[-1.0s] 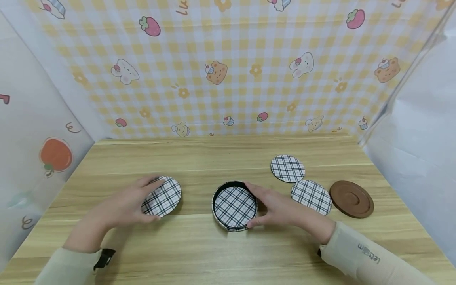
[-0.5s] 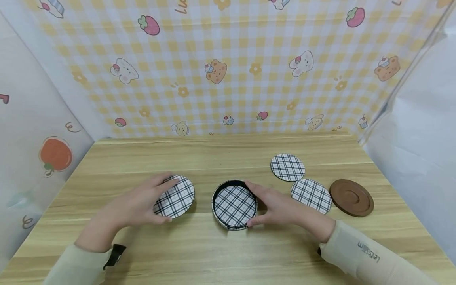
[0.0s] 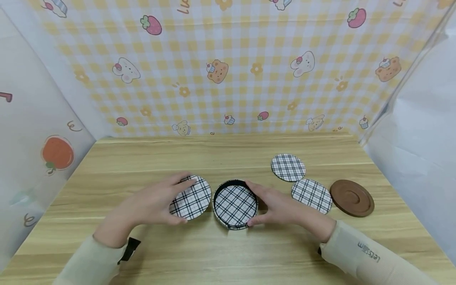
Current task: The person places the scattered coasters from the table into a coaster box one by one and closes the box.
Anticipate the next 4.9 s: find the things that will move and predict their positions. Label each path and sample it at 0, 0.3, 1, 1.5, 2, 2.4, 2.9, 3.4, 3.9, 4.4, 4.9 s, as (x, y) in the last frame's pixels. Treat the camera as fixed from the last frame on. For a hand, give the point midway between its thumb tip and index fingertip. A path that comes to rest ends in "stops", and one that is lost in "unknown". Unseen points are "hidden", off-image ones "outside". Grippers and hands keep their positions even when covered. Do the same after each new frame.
black and white plaid coaster: (190, 198) (202, 199) (225, 200) (232, 201) (235, 202) (237, 202) (236, 205) stops
left hand: (188, 200) (200, 201) (222, 203) (231, 205) unknown

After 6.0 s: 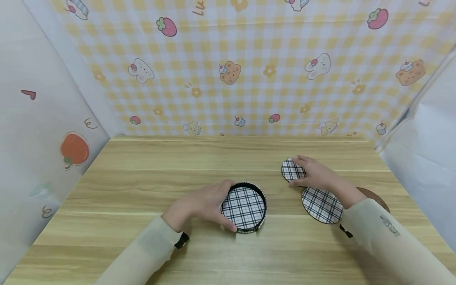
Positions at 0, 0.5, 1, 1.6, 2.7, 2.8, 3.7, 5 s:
black and white plaid coaster: (299, 172) (297, 171) (297, 172) (291, 172) (257, 195) (254, 197) (241, 205) (243, 207)
right hand: (289, 171) (289, 173) (288, 172) (283, 174) (250, 200) (247, 203) (235, 211) (248, 208)

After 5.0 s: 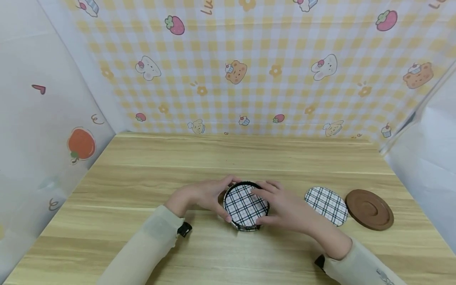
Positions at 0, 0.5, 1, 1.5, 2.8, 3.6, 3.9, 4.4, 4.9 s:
black and white plaid coaster: (326, 207) (326, 207) (326, 207) (326, 207) (323, 205) (309, 202) (304, 203) (295, 203) (285, 202)
right hand: (251, 207) (282, 205) (309, 198) (317, 206) (316, 210) (302, 207) (298, 208) (289, 208) (277, 207)

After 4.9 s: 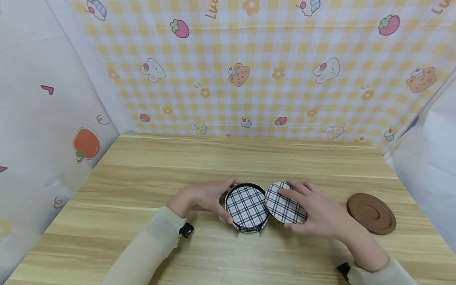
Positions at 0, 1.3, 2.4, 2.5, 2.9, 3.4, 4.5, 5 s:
black and white plaid coaster: (286, 203) (246, 206) stops
right hand: (278, 209) (239, 212) (240, 211) (239, 211) (241, 211) (268, 204) (337, 205) (355, 206)

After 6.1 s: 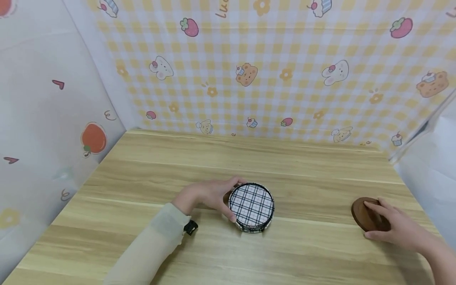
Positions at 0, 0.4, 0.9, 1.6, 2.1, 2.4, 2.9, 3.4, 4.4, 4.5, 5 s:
round brown wooden lid: (374, 219) (373, 218) (369, 217) (350, 211) (333, 205) (325, 202) (310, 199) (296, 197) (271, 197) (266, 198) (253, 201)
right hand: (367, 218) (367, 218) (363, 220) (344, 215) (325, 210) (315, 207) (302, 204) (289, 202) (263, 203) (259, 204) (246, 208)

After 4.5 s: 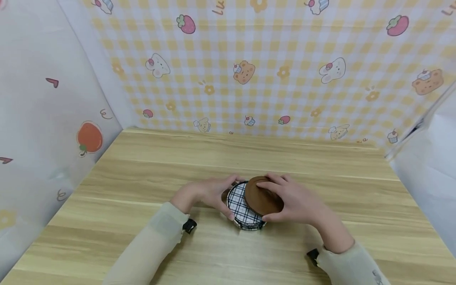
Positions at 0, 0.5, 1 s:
round brown wooden lid: (264, 196) (252, 200) (249, 202)
right hand: (257, 202) (244, 207) (242, 209)

